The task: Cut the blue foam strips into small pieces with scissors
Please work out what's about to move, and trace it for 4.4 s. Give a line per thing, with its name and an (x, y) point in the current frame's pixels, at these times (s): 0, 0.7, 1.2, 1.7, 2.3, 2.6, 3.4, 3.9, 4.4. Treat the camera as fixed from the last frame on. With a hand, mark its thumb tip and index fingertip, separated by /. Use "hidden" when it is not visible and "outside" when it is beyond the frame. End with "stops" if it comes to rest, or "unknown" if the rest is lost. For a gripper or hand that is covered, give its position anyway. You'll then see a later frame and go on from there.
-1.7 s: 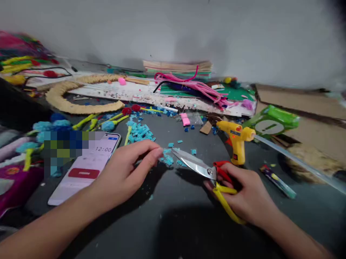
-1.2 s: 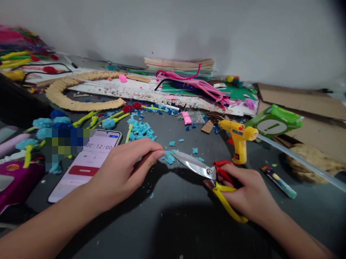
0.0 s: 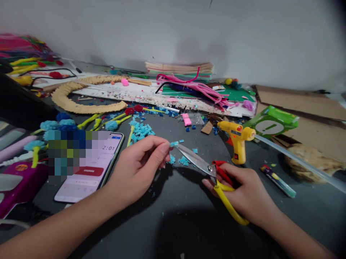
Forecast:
small blue foam piece: (174, 144) (176, 145) (174, 144) (165, 150) (168, 154) stops
left hand: (169, 148)/(170, 154) (171, 153)/(171, 158) (169, 149)/(171, 154) (156, 153)/(158, 156) (159, 159)/(165, 158) stops
right hand: (205, 182)/(221, 186) (215, 181)/(224, 183) (215, 180)/(223, 185) (206, 188)/(222, 185) stops

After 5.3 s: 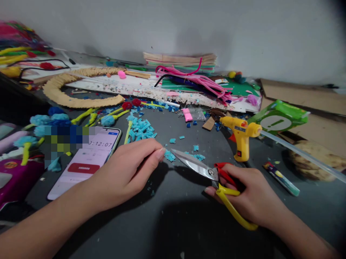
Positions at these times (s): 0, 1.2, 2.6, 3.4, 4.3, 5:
left hand: (161, 155)/(158, 165) (161, 156)/(163, 160) (161, 154)/(152, 169) (162, 156)/(153, 169) (161, 155)/(152, 170) (160, 153)/(149, 169)

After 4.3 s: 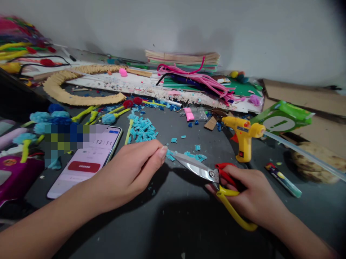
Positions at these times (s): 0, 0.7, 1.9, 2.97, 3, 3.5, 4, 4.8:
left hand: (163, 155)/(154, 169) (162, 153)/(150, 168) (163, 153)/(152, 169) (164, 152)/(156, 169) (164, 152)/(156, 168) (164, 152)/(158, 167) (164, 152)/(158, 167) (164, 153)/(161, 165)

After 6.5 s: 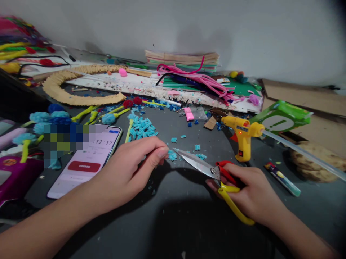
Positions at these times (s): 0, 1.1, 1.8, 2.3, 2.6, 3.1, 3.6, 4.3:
scissors with red and yellow handles: (214, 171) (217, 170) (221, 166) (227, 163) (227, 163) (222, 164) (215, 171) (213, 173)
small blue foam piece: (168, 147) (152, 145) hidden hidden hidden hidden hidden hidden
small blue foam piece: (183, 136) (183, 136) (183, 136) (186, 136) (186, 135) (178, 140) (170, 146) (172, 152)
left hand: (164, 154)/(163, 163) (149, 147)/(149, 150) (160, 148)/(160, 145) (181, 135)/(179, 135) (182, 132)/(179, 135) (170, 146)/(172, 142) (166, 154)/(168, 160) (165, 159)/(164, 167)
right hand: (211, 185)/(231, 188) (211, 182)/(233, 187) (212, 179)/(230, 184) (218, 177)/(237, 183) (218, 176)/(237, 184) (214, 178)/(231, 183) (210, 184)/(226, 185) (209, 185)/(222, 185)

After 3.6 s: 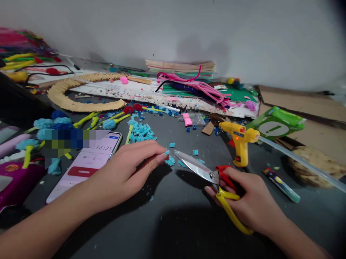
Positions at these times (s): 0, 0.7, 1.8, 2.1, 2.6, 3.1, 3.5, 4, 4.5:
left hand: (164, 160)/(165, 165) (163, 165)/(162, 173) (165, 160)/(165, 164) (167, 161)/(168, 165) (167, 161)/(168, 165) (166, 161)/(168, 165) (166, 161)/(168, 166) (163, 160)/(161, 169) (166, 158)/(164, 169)
right hand: (209, 190)/(225, 191) (208, 191)/(221, 191) (207, 191)/(222, 191) (207, 192)/(222, 192) (208, 189)/(222, 192) (211, 189)/(224, 192) (216, 190)/(229, 193) (209, 190)/(229, 195) (215, 191)/(226, 193)

